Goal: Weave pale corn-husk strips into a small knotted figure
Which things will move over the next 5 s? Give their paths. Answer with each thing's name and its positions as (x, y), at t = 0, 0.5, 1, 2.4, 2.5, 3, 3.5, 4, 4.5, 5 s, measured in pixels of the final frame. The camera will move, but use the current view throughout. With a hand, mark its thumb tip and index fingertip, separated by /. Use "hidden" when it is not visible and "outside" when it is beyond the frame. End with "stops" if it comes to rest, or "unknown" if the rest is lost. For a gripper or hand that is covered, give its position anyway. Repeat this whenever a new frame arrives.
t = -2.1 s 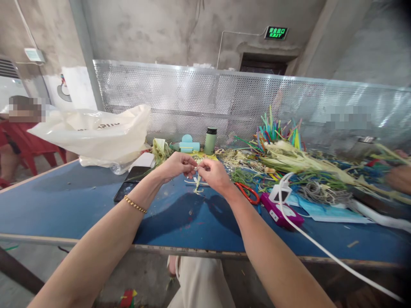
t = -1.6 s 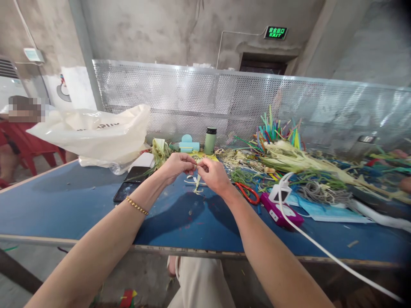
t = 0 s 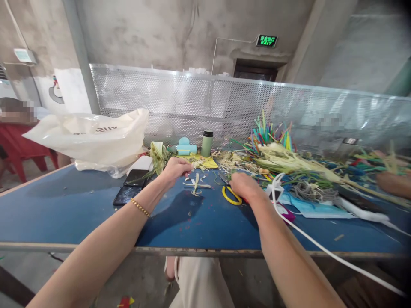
yellow-handled scissors: (230, 192) (228, 189) hidden (214, 184) (214, 184) (213, 184) (213, 183) (212, 183) (226, 184) (226, 197)
thin corn-husk strip: (192, 167) (192, 164) (189, 157) (187, 157) (187, 157) (188, 156) (189, 157) (189, 156) (191, 168) (199, 167)
left hand: (195, 168)/(193, 170) (195, 163)/(191, 165) (192, 158)/(188, 161) (191, 160)/(188, 162) (191, 160)/(187, 162) (190, 159)/(187, 161) (194, 161)/(190, 163) (193, 161)/(189, 163) (193, 165)/(188, 164) (195, 172)/(194, 173)

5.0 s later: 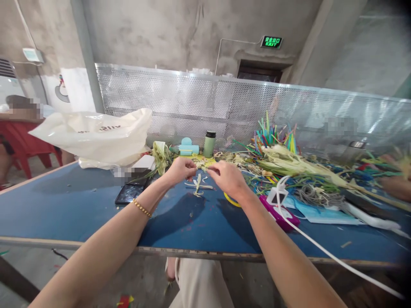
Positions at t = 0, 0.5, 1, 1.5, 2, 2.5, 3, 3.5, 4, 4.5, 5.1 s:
pale corn-husk figure: (198, 185) (198, 185) (198, 185) (197, 175) (202, 173) (203, 171) (203, 166) (202, 165) (201, 164) (204, 166) (203, 169)
left hand: (197, 172)/(196, 173) (194, 172)/(195, 175) (193, 165)/(189, 171) (199, 175)/(191, 183) (206, 179)/(204, 178) (206, 176)/(202, 177) (207, 170)/(204, 172) (206, 170)/(202, 172) (204, 167)/(200, 170) (208, 170)/(205, 176) (202, 172)/(199, 172)
right hand: (209, 172)/(209, 170) (199, 170)/(198, 171) (201, 172)/(202, 174) (203, 167)/(203, 170) (201, 170)/(202, 172) (204, 166)/(204, 169) (206, 164)/(205, 167) (203, 167)/(203, 170) (203, 165)/(200, 168) (205, 164)/(206, 169) (201, 167)/(204, 171)

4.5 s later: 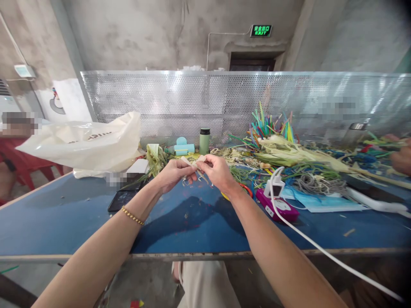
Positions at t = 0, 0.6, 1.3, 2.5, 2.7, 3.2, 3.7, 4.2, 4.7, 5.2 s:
left hand: (199, 168)/(198, 175) (195, 171)/(192, 172) (199, 168)/(195, 174) (196, 165)/(191, 165) (195, 164)/(191, 164) (198, 165)/(194, 166) stops

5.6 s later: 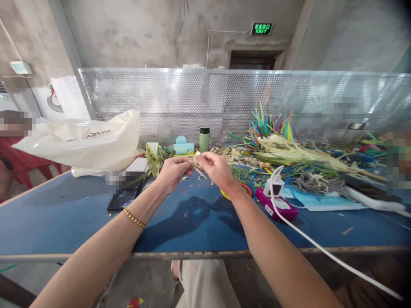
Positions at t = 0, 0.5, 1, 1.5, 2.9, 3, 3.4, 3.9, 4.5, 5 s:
right hand: (196, 157)/(197, 165) (199, 160)/(199, 164) (197, 163)/(200, 168) (197, 163)/(200, 168) (199, 160)/(199, 166) (199, 160)/(200, 166) (198, 161)/(200, 165) (198, 162)/(201, 167) (198, 163)/(199, 167) (226, 144)/(224, 149)

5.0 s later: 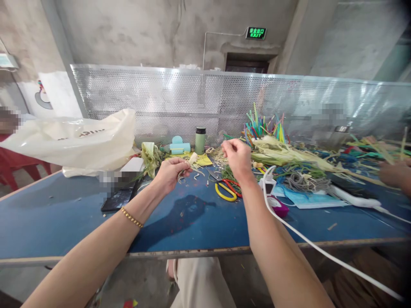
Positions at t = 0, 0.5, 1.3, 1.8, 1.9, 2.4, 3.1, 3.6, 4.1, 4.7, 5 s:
pale corn-husk figure: (192, 163) (192, 165) (176, 152) (191, 168) (192, 168) (188, 167) (188, 169) (189, 178) (193, 172) (190, 164) (190, 162)
thin corn-husk strip: (209, 155) (203, 171) (191, 154) (196, 161) (197, 159) (198, 161) (191, 166) (190, 169) hidden hidden hidden
left hand: (192, 166)/(188, 166) (192, 167)/(188, 168) (178, 155)/(174, 155) (190, 168)/(190, 166) (191, 170)/(191, 168) (187, 167)/(186, 165) (188, 169)/(185, 168) (191, 180)/(191, 180) (193, 171)/(193, 171) (191, 164)/(186, 165) (191, 164)/(188, 165)
right hand: (222, 144)/(219, 149) (214, 177)/(212, 177) (204, 154)/(205, 155) (195, 164)/(195, 165) (198, 160)/(198, 162) (206, 160)/(205, 161) (195, 171)/(195, 174) (190, 169)/(190, 172) (193, 164)/(198, 167) (191, 165)/(190, 167) (192, 165)/(191, 167)

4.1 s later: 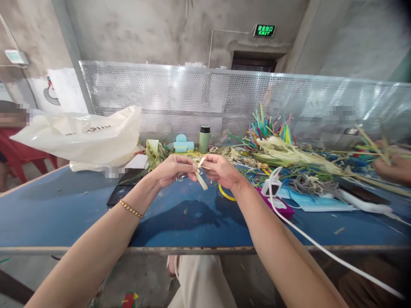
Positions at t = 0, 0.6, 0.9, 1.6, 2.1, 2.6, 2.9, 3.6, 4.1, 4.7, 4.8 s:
pale corn-husk figure: (198, 170) (195, 162) (195, 161) (194, 159) (194, 160) (199, 177) (199, 168) (195, 158) (193, 163) (200, 177) (203, 178)
left hand: (198, 170)/(198, 170) (196, 162)/(191, 163) (196, 163)/(192, 164) (195, 160)/(193, 160) (193, 162)/(193, 162) (200, 176)/(199, 176) (201, 166)/(199, 162) (195, 159)/(194, 160) (191, 162)/(194, 162) (202, 176)/(201, 174) (205, 177)/(202, 175)
right hand: (198, 163)/(202, 166) (195, 164)/(195, 166) (197, 163)/(195, 165) (197, 162)/(195, 166) (197, 164)/(196, 168) (198, 166)/(199, 167) (197, 164)/(200, 165) (198, 163)/(196, 167) (196, 166)/(194, 172) (199, 166)/(201, 166) (201, 166)/(202, 167)

